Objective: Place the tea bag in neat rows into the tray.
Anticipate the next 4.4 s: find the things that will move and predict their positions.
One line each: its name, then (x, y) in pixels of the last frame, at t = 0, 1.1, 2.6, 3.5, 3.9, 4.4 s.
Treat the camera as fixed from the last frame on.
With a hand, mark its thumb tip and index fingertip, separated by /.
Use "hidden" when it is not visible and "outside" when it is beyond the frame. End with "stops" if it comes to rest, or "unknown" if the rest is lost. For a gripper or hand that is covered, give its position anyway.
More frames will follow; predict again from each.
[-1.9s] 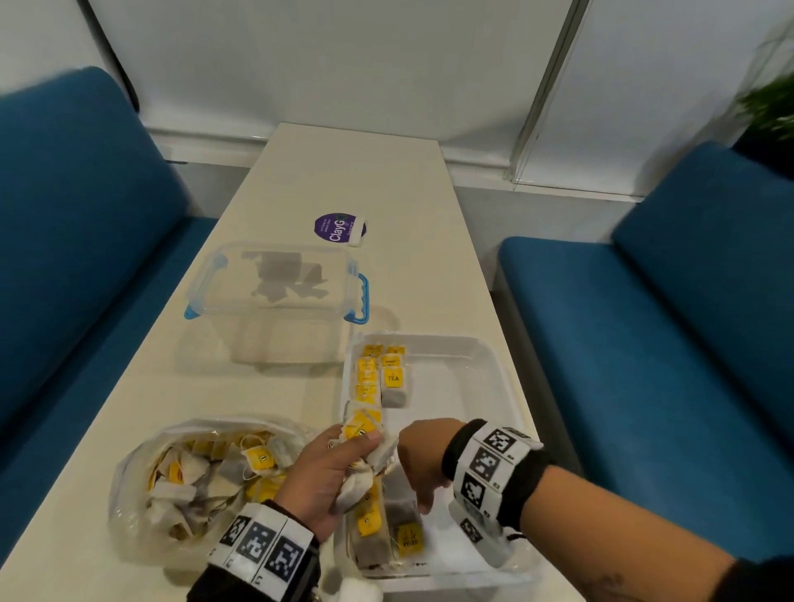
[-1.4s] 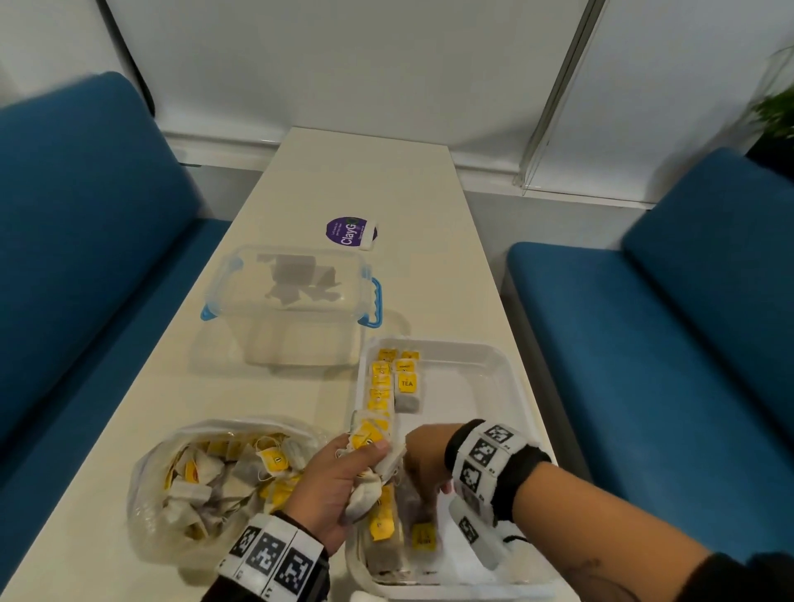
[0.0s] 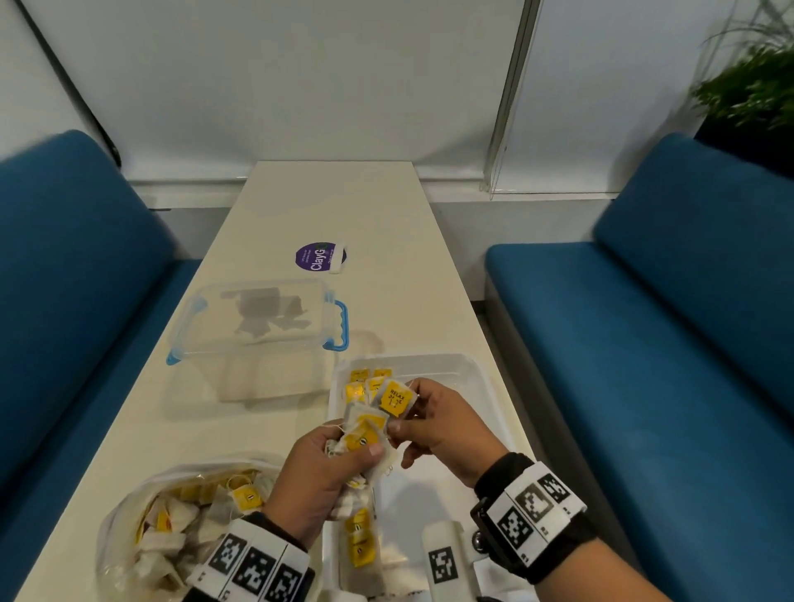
bunch of yellow-tagged tea bags: (360, 449) (352, 480) (354, 494) (359, 481) (359, 495) (357, 482)
yellow-tagged tea bag: (395, 398) (392, 415) (377, 412) stops
yellow-tagged tea bag: hidden hidden (360, 457) (400, 445) (378, 444) (380, 440)
left hand: (389, 449)/(376, 445) (371, 474)/(367, 477) (391, 480)/(382, 466) (398, 487)/(386, 459) (393, 481)/(381, 475) (377, 467)/(373, 464)
right hand: (387, 427)/(389, 409) (404, 409)/(398, 409) (361, 461)/(367, 453) (390, 431)/(381, 422) (366, 452)/(370, 411) (389, 441)/(397, 417)

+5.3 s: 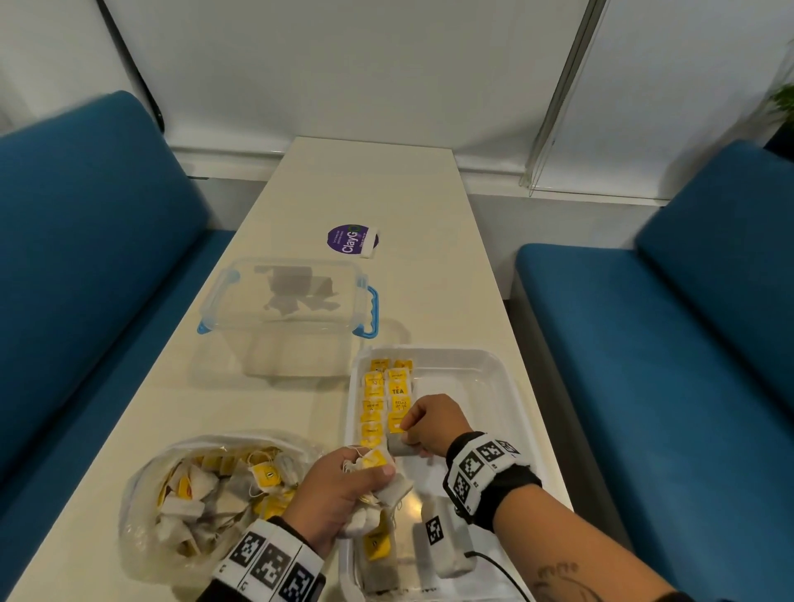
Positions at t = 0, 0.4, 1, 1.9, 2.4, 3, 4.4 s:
bunch of yellow-tagged tea bags: (373, 482) (365, 478) (374, 485) (373, 482) (376, 491) (370, 486) (370, 498)
yellow-tagged tea bag: hidden (385, 460) (404, 469) (413, 439) (409, 442) (400, 438) (400, 438)
yellow-tagged tea bag: hidden hidden hidden hidden hidden (390, 473) (416, 452)
left hand: (398, 472)/(395, 464) (390, 437)/(389, 441) (406, 472)/(398, 449) (402, 474)/(393, 456) (399, 485)/(393, 469) (398, 462)/(390, 454) (403, 479)/(397, 458)
right hand: (409, 441)/(406, 433) (384, 446)/(409, 461) (409, 484)/(406, 449) (419, 448)/(422, 425) (420, 447)/(425, 431) (399, 419)/(419, 422) (405, 434)/(414, 437)

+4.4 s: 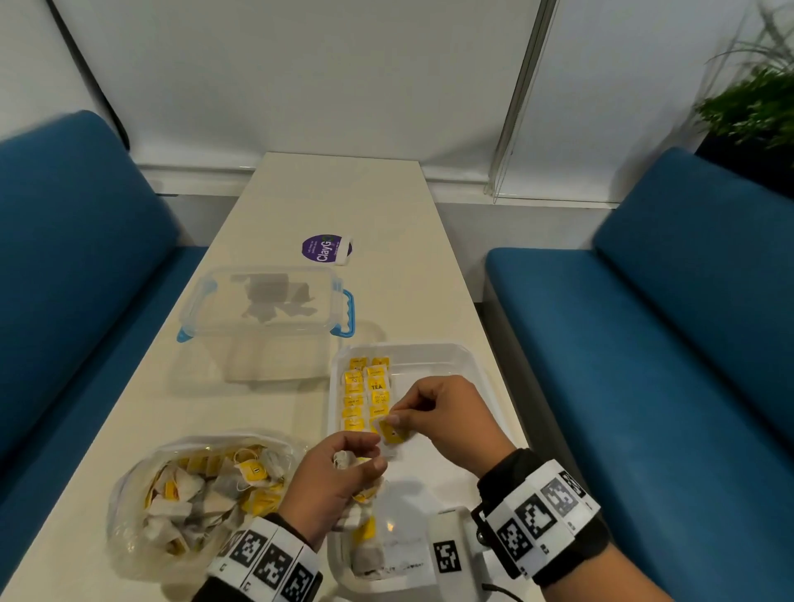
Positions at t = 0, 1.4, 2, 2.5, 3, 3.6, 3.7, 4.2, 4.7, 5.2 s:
bunch of yellow-tagged tea bags: (354, 482) (349, 481) (357, 486) (360, 490) (359, 492) (352, 490) (357, 499) (354, 495) (348, 500) (345, 499)
yellow-tagged tea bag: (393, 432) (382, 444) hidden hidden hidden hidden hidden hidden (383, 438) (383, 438)
yellow-tagged tea bag: hidden hidden (361, 466) (371, 447) (373, 421) (388, 425) (380, 438) (385, 438) (388, 456) (388, 464)
left hand: (384, 462)/(377, 444) (371, 457)/(366, 458) (348, 415)/(380, 443) (353, 417)/(385, 448) (376, 444)/(383, 451) (376, 447)/(367, 435) (380, 459)/(376, 449) (365, 460)/(365, 446) (360, 465)/(362, 453) (359, 466)/(360, 452)
right hand: (383, 417)/(391, 418) (394, 447)/(393, 442) (363, 478)/(368, 448) (379, 428)/(381, 434) (381, 406)/(387, 397) (391, 409)/(393, 415) (377, 422)/(380, 422) (391, 454)/(407, 444) (406, 471)/(397, 467) (409, 471)/(395, 451)

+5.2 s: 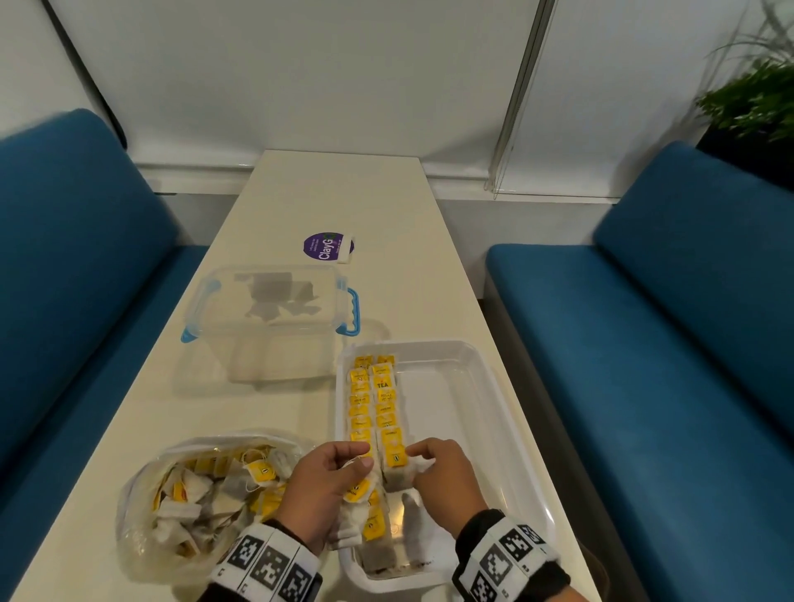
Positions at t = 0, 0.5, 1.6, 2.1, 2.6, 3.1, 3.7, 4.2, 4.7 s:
bunch of yellow-tagged tea bags: (355, 499) (351, 494) (363, 499) (394, 496) (388, 531) (361, 515) (362, 521) (362, 509) (383, 494)
yellow-tagged tea bag: hidden (353, 480) (406, 465) (428, 458) (437, 497) (437, 474) (394, 478) stops
left hand: (368, 466)/(369, 452) (359, 445)/(358, 437) (388, 445)/(383, 447) (410, 449)/(409, 457) (416, 486)/(421, 499) (371, 472)/(375, 472) (379, 479)/(337, 431) (371, 464)/(359, 434) (381, 428)/(413, 451)
right hand: (417, 470)/(404, 449) (351, 484)/(371, 486) (416, 442)/(414, 445) (433, 454)/(447, 460) (434, 494)/(417, 480) (435, 465)/(436, 474) (415, 480)/(401, 478) (409, 468)/(400, 458) (399, 485)/(404, 475)

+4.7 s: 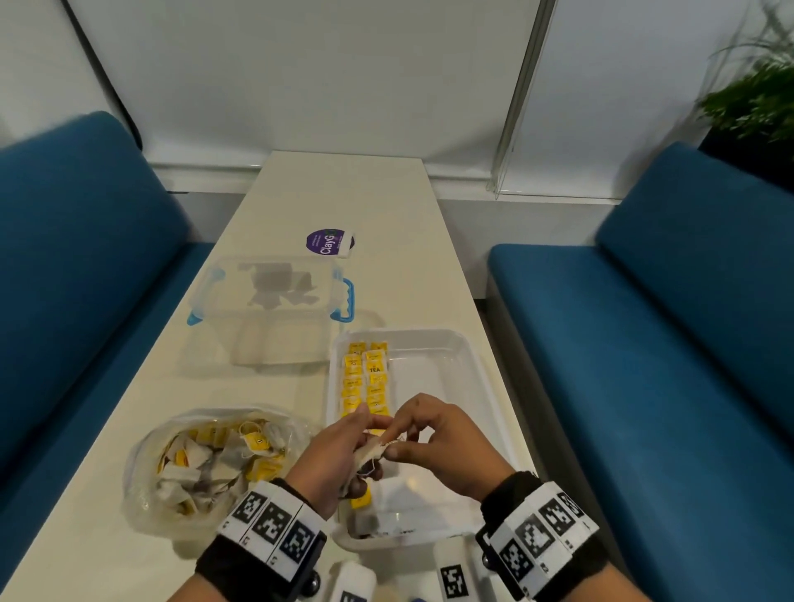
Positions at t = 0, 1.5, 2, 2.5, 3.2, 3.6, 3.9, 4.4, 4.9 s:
yellow-tagged tea bag: (376, 449) (375, 430) (391, 459) (382, 460) hidden hidden hidden (379, 457) (379, 457)
yellow-tagged tea bag: hidden (343, 436) (334, 451) (336, 454) (392, 444) (399, 452) (383, 449) (400, 470) (384, 476)
left hand: (366, 402)/(395, 424) (386, 453)/(375, 427) (344, 432)/(356, 436) (347, 438)/(358, 446) (392, 445)/(391, 459) (410, 481)/(385, 476) (399, 469)/(381, 453) (337, 493)/(351, 440) (342, 497)/(352, 446)
right hand: (379, 451)/(381, 438) (378, 461)/(397, 431) (406, 479)/(406, 472) (393, 477)/(388, 473) (405, 420)/(407, 428) (407, 422)/(409, 430) (384, 471)/(408, 451) (412, 487)/(410, 476) (403, 485)/(387, 481)

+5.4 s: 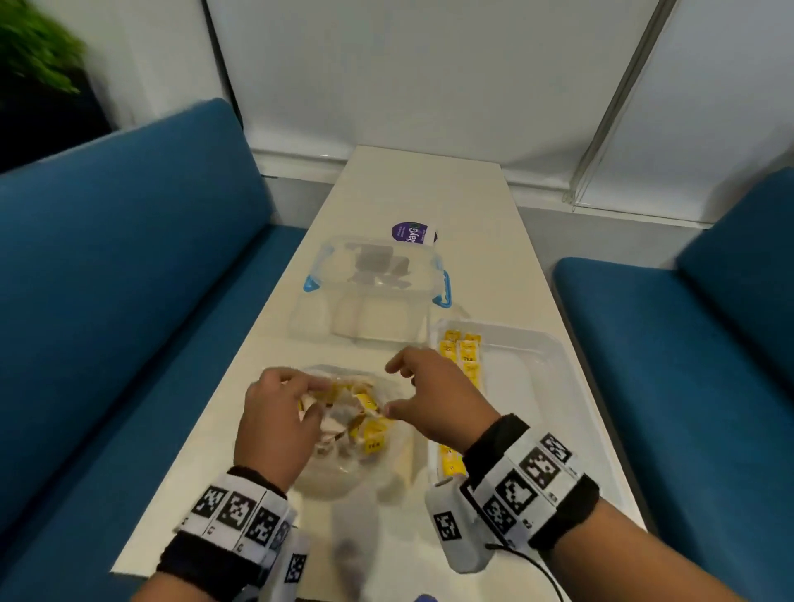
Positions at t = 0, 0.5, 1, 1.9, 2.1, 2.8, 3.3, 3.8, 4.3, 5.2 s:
bunch of yellow-tagged tea bags: hidden hidden hidden (426, 315) (449, 359) (469, 396) (449, 408) (426, 420) (407, 423) (412, 425)
yellow-tagged tea bag: hidden hidden hidden hidden hidden hidden (474, 398) (463, 412) (457, 434) (484, 388)
left hand: (315, 403)/(326, 386) (274, 417)/(267, 412) (269, 421)/(257, 410) (367, 307)/(413, 313) (423, 322)/(480, 342) (462, 361)/(480, 369) (451, 372)/(461, 383) (435, 381)/(436, 386) (417, 384)/(414, 391) (419, 394)/(429, 397)
right hand: (378, 406)/(380, 367) (284, 462)/(274, 413) (286, 433)/(286, 428) (422, 346)/(417, 314) (456, 376)/(449, 354) (469, 389)/(488, 352) (466, 405)/(480, 400) (468, 409)/(483, 393) (450, 445)/(457, 408) (482, 403)/(491, 358)

